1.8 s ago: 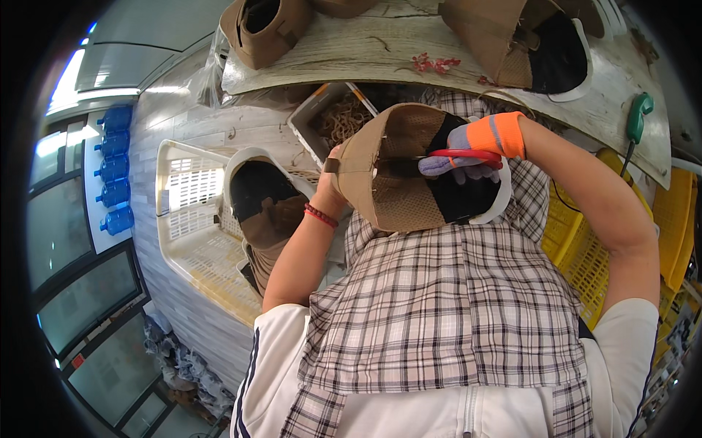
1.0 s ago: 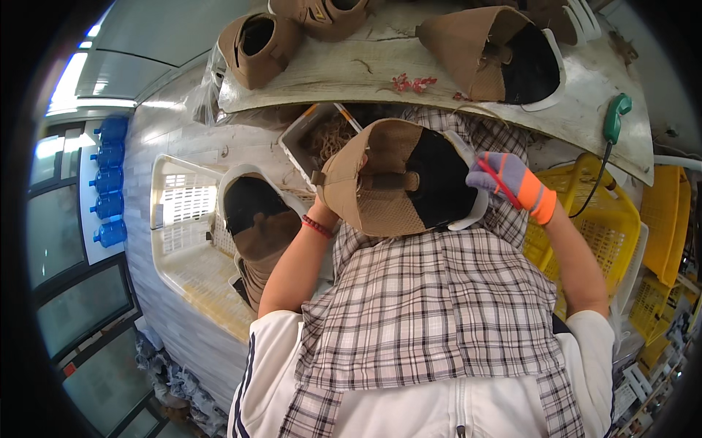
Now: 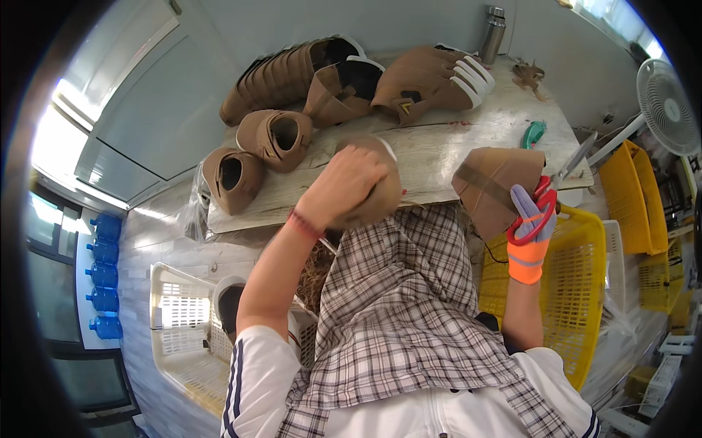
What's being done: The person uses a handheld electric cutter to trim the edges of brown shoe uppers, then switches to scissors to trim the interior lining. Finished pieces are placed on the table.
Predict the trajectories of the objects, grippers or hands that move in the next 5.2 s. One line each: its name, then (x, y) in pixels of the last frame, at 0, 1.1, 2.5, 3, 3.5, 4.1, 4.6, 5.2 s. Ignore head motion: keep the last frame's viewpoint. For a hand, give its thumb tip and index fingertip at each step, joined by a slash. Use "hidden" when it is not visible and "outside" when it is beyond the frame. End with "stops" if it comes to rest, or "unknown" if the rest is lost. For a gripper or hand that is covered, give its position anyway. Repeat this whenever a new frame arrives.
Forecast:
red-handled scissors: (551, 186) (394, 245) (383, 253) (383, 260) (396, 232) (380, 250) (380, 252) (391, 241)
brown shoe upper: (367, 184) (326, 191) stops
brown shoe upper: (499, 188) (363, 277) stops
left hand: (361, 177)/(383, 168) (310, 273)/(319, 263) (316, 262)/(326, 252) stops
right hand: (512, 198)/(517, 186) (403, 253)/(403, 233) (404, 250)/(392, 238) (404, 259)/(395, 244) (405, 247)/(407, 231) (399, 254)/(390, 237) (400, 251)/(390, 238) (410, 244)/(407, 226)

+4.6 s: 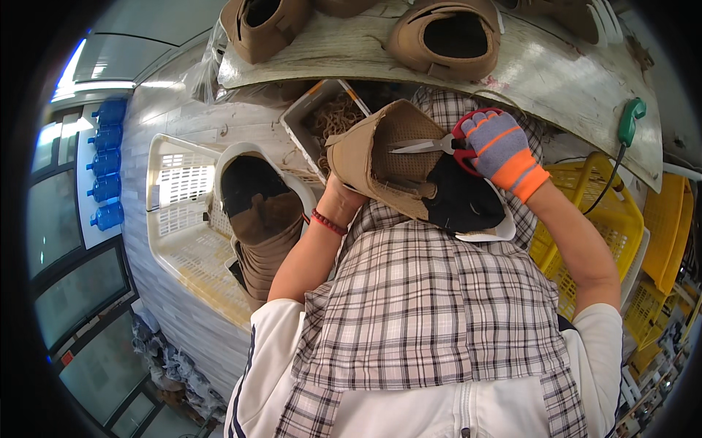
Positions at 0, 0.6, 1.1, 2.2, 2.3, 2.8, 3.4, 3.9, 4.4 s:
red-handled scissors: (448, 145) (467, 138) (461, 180) (439, 177) (435, 178) (424, 179) (426, 180) (437, 183) (422, 182)
brown shoe upper: (410, 170) (412, 169) (398, 167) (396, 175) stops
left hand: (360, 134)/(375, 126) (355, 136)/(370, 125) (347, 179)/(352, 179) (356, 183)/(361, 177) (354, 182)/(360, 176) (354, 184)/(357, 177) (347, 184)/(353, 175) (350, 193)/(359, 177) (351, 193)/(353, 177)
right hand: (472, 153)/(466, 132) (488, 149)/(492, 128) (475, 193)/(479, 173) (464, 192)/(465, 168) (461, 191)/(462, 166) (448, 191)/(449, 171) (444, 190)/(449, 176) (444, 214)/(466, 176) (433, 210)/(457, 181)

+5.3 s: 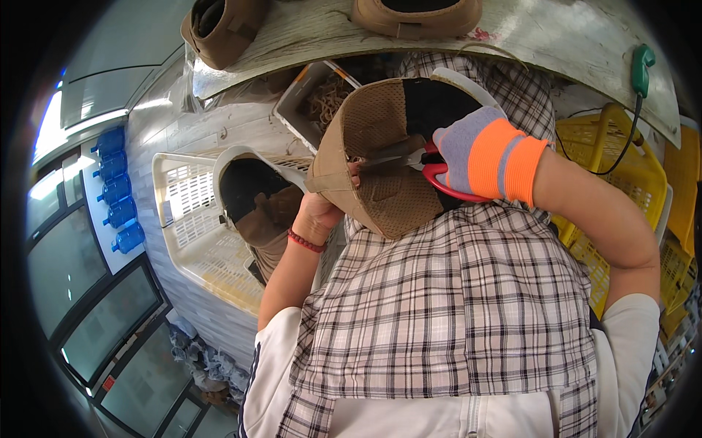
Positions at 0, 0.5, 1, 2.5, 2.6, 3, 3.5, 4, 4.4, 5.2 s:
red-handled scissors: (419, 159) (430, 148) (448, 142) (473, 153) (474, 153) (514, 148) (488, 144) (483, 142) (480, 136) (508, 121)
brown shoe upper: (391, 155) (391, 155) (398, 154) (399, 146) (400, 145) (249, 173) outside outside stops
brown shoe upper: hidden hidden outside outside outside outside outside outside outside (287, 157)
left hand: (339, 171)/(351, 163) (341, 170)/(349, 161) (347, 143)/(343, 124) (361, 148)/(359, 128) (360, 149)/(356, 128) (201, 221)/(162, 166) outside outside outside (219, 221)/(233, 194)
right hand: (449, 170)/(465, 162) (435, 162)/(467, 151) (473, 161)/(480, 160) (478, 199)/(508, 158) (478, 198)/(504, 156) (497, 171)/(512, 148) (475, 165)/(493, 144) (471, 162)/(490, 144) (470, 162)/(489, 140) (514, 138)/(519, 114)

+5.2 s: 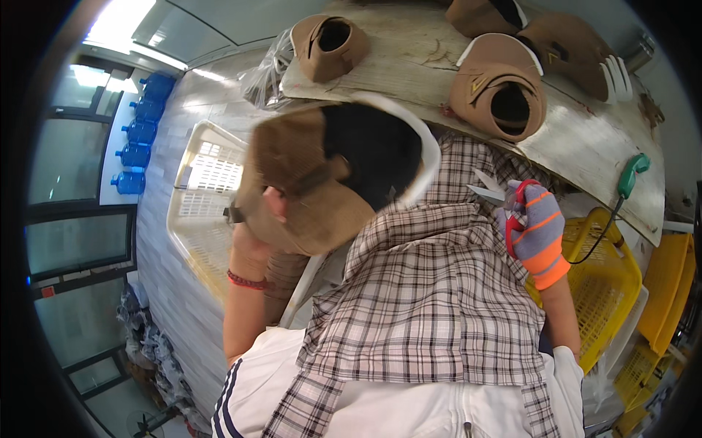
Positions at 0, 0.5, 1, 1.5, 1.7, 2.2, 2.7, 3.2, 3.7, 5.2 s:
red-handled scissors: (507, 197) (470, 201) (457, 184) (459, 181) (458, 183) (467, 173) (449, 220) (443, 222) (438, 214) (428, 215)
brown shoe upper: (331, 175) (416, 198) (417, 193) (418, 193) (419, 195) (419, 195) (413, 208) (412, 209) stops
left hand: (261, 196)/(281, 181) (365, 187)/(377, 183) (382, 167)/(398, 163) (383, 170)/(396, 163) (380, 172)/(392, 167) (380, 170)/(393, 164) (366, 215)/(371, 213) (372, 217)/(371, 211) (369, 219)/(374, 207) (368, 215)/(371, 202)
right hand: (508, 211)/(516, 192) (482, 211)/(487, 194) (475, 201)/(480, 178) (473, 187)/(481, 172) (472, 193)/(480, 178) (473, 188)/(480, 175) (463, 234)/(466, 214) (463, 235)/(463, 215) (453, 226)/(456, 206) (434, 235)/(454, 214)

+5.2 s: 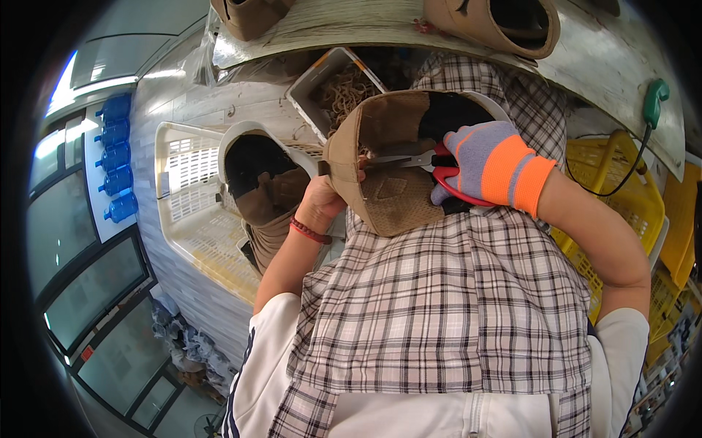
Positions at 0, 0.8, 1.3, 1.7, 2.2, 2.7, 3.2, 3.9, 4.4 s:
red-handled scissors: (428, 160) (425, 150) (428, 150) (429, 154) (453, 146) (435, 136) (431, 145) (507, 152) (532, 153)
brown shoe upper: (406, 160) (403, 157) (403, 156) (404, 158) (410, 156) (411, 154) (412, 155) (412, 155) outside
left hand: (356, 172)/(355, 155) (351, 176)/(356, 156) (352, 174)/(357, 154) (351, 175)/(357, 156) (332, 139)/(351, 129) (336, 127)/(345, 121) (351, 134)/(349, 128) (329, 141)/(347, 122) (513, 28)/(573, 11)
right hand: (439, 185)/(460, 154) (448, 157)/(455, 133) (456, 150)/(460, 132) (455, 157)/(463, 139) (469, 159)/(489, 173) (433, 145)/(473, 167) (422, 169)/(466, 160) (503, 180)/(508, 172) (530, 166)/(514, 171)

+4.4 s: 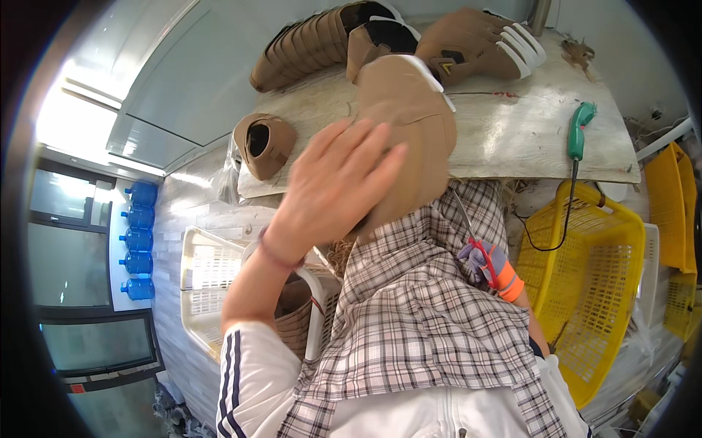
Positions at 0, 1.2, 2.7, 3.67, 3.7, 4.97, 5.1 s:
red-handled scissors: (472, 240) (483, 228) (440, 229) (440, 223) (435, 223) (420, 226) (420, 225)
brown shoe upper: (395, 142) (415, 117) stops
brown shoe upper: (264, 145) (263, 147) (392, 247) (392, 247) (392, 247) (393, 248) (387, 246)
left hand: (373, 179)/(400, 148) (252, 136)/(243, 117) (351, 239)/(355, 230) (343, 237)/(357, 228) (342, 236)/(357, 227) (344, 238)/(357, 228) (338, 235)/(352, 224)
right hand: (471, 250)/(462, 259) (486, 232)/(466, 248) (455, 234)/(453, 217) (453, 236)/(451, 218) (451, 233)/(448, 214) (436, 234)/(436, 219) (431, 237)/(433, 220)

